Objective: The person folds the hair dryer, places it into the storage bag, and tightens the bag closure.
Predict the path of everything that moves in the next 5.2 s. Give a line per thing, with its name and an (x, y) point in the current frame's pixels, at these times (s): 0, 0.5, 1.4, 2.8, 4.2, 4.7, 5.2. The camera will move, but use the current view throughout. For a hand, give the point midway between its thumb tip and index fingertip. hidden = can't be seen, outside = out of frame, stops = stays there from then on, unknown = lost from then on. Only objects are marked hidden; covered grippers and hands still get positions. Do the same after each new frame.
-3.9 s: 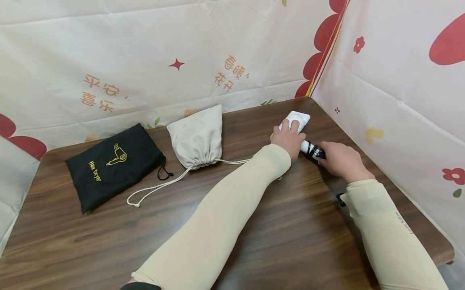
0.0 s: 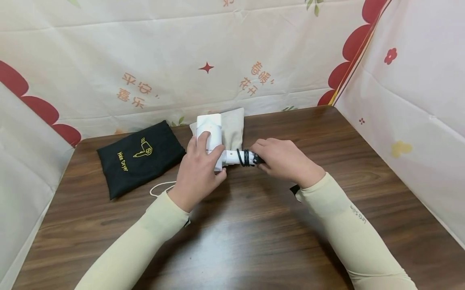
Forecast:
left hand: (230, 159) (222, 156) (222, 154) (221, 149) (221, 154) (222, 157) (223, 159)
right hand: (263, 160) (257, 158) (263, 152) (262, 149) (261, 152) stops

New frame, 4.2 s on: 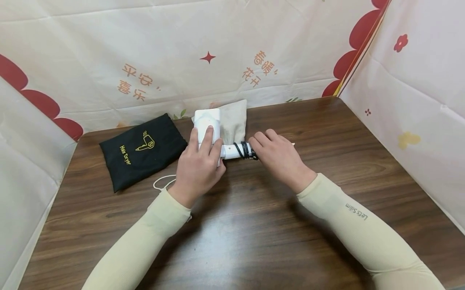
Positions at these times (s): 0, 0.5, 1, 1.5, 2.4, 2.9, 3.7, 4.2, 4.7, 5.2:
white hair dryer with black cord: (217, 143) (218, 145) (219, 145) (225, 146) (224, 147) (224, 148) (231, 155) (229, 156) (229, 159) (228, 160)
left hand: (225, 147) (225, 150) (226, 152) (230, 159) (227, 155) (225, 155) (232, 166) (230, 170) (225, 171) (222, 171)
right hand: (265, 145) (262, 147) (262, 146) (263, 146) (262, 148) (260, 148) (257, 151) (254, 154) (253, 158) (251, 162)

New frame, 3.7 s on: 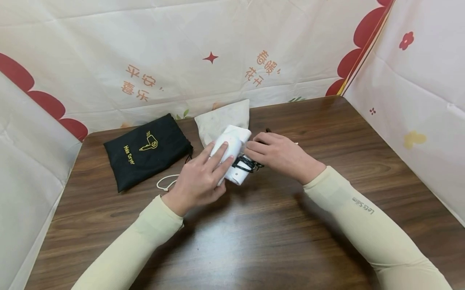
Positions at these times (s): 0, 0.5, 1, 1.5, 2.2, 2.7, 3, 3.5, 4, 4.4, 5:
left hand: (234, 166) (232, 170) (228, 171) (225, 171) (223, 170) (223, 169) (223, 170) (220, 171) (219, 171) (216, 170) (184, 162)
right hand: (260, 151) (257, 154) (255, 158) (254, 162) (251, 165) (253, 166) (253, 166) (252, 167) (254, 167) (256, 165) (264, 160)

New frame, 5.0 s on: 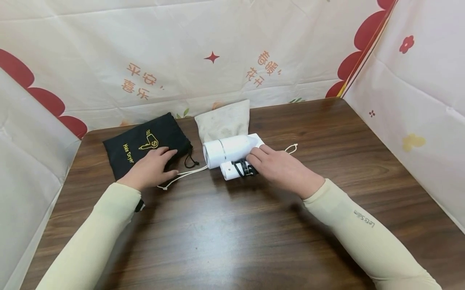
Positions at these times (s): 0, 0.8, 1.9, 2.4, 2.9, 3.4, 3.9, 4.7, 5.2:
black drawstring bag with yellow print: (147, 149) (151, 149) (155, 152) (166, 154) (169, 153) stops
left hand: (184, 161) (177, 172) (169, 167) (169, 181) (188, 174) (189, 169) (183, 154) (181, 145) (178, 141)

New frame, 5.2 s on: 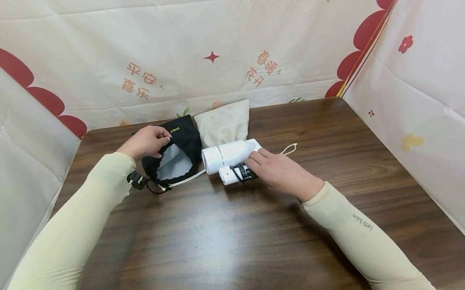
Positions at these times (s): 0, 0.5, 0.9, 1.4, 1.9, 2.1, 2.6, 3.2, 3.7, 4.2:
white hair dryer with black cord: (232, 160) (232, 161) (230, 160) (216, 167) (201, 171) (197, 172) (195, 171) (192, 168) (189, 170) (187, 171)
right hand: (262, 166) (262, 166) (260, 167) (247, 174) (228, 179) (223, 183) (214, 186) (200, 183) (192, 183) (188, 189)

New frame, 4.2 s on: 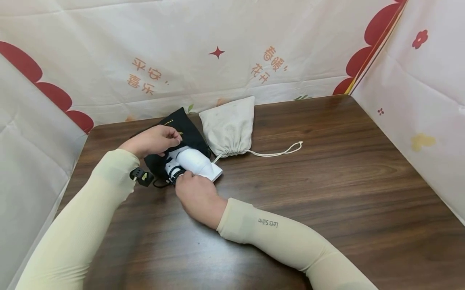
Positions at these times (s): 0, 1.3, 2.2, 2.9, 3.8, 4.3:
white hair dryer with black cord: (191, 168) (188, 169) (186, 162) (187, 158) (183, 158) (182, 158)
black drawstring bag with yellow print: (171, 143) (170, 142) (168, 138) (167, 135) stops
right hand: (192, 186) (196, 192) (188, 180) (194, 175) (199, 178) (197, 152)

